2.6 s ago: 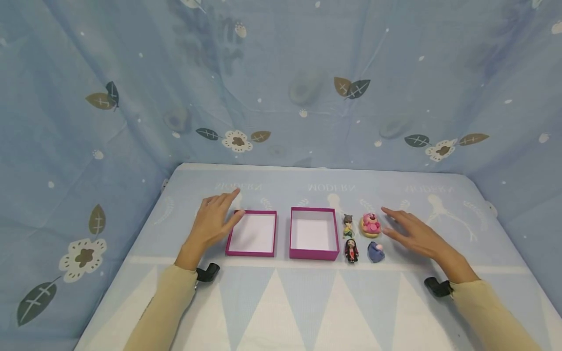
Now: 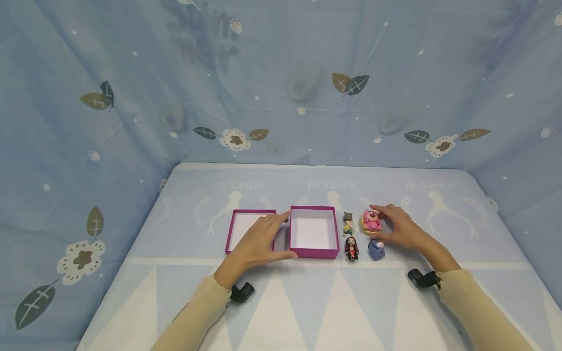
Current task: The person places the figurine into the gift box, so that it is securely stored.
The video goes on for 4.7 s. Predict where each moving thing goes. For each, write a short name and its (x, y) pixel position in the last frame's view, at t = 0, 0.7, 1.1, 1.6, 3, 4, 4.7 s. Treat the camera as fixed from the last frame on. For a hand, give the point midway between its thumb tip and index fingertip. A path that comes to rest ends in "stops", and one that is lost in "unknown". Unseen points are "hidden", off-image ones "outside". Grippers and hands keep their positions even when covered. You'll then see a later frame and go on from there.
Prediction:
pink bear figurine: (371, 221) (371, 222) (371, 222) (371, 222) (373, 219) (362, 217) (351, 217)
right hand: (369, 223) (369, 224) (370, 225) (370, 226) (371, 221) (360, 220) (348, 220)

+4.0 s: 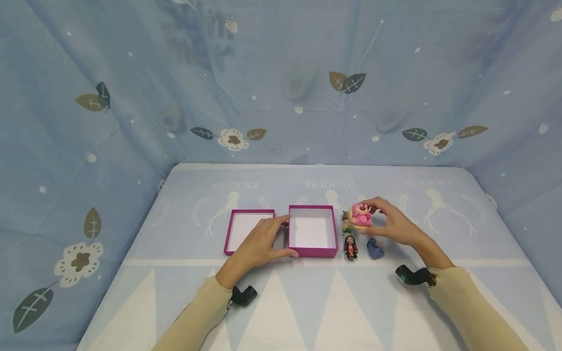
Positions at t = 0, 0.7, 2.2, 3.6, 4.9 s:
pink bear figurine: (360, 215) (350, 216) (330, 220) (318, 222) (318, 224)
right hand: (358, 219) (346, 219) (327, 223) (316, 225) (317, 225)

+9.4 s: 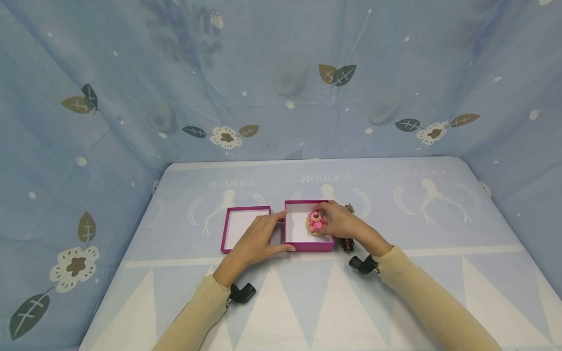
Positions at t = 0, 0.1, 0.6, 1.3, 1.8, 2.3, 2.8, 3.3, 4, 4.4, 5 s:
round blue figurine: hidden hidden hidden (371, 240) (371, 240) (371, 240) (371, 239) (372, 239) (375, 235) (376, 233) (377, 231)
right hand: (312, 223) (312, 223) (312, 223) (335, 213) (367, 228) (368, 240) (365, 242) (366, 242) (370, 238) (371, 236) (371, 233)

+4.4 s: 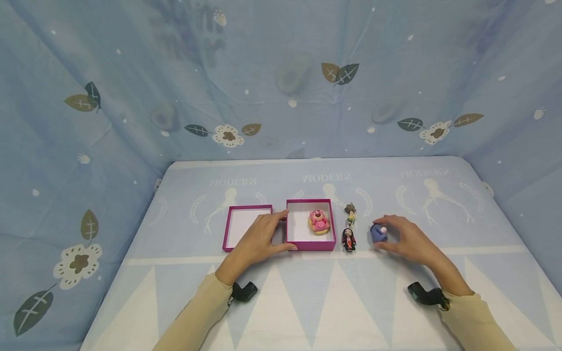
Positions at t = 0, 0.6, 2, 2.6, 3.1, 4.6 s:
round blue figurine: (378, 233) (379, 230) (358, 219) (344, 216) (336, 215) (317, 220)
right hand: (373, 235) (373, 233) (353, 222) (338, 218) (329, 219) (311, 224)

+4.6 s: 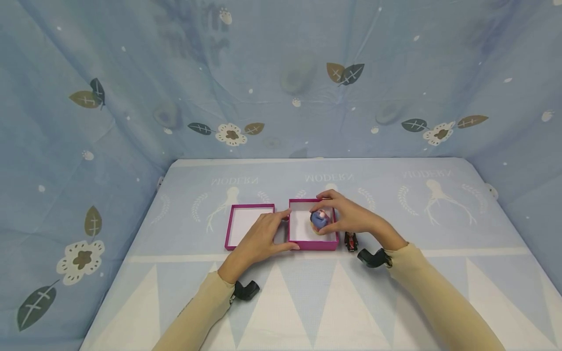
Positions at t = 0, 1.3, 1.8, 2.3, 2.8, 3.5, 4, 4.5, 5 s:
round blue figurine: (320, 219) (318, 228) (320, 230) stops
right hand: (313, 224) (315, 233) (316, 234) (316, 234) (318, 235) (319, 236) (317, 236) (315, 235) (320, 237)

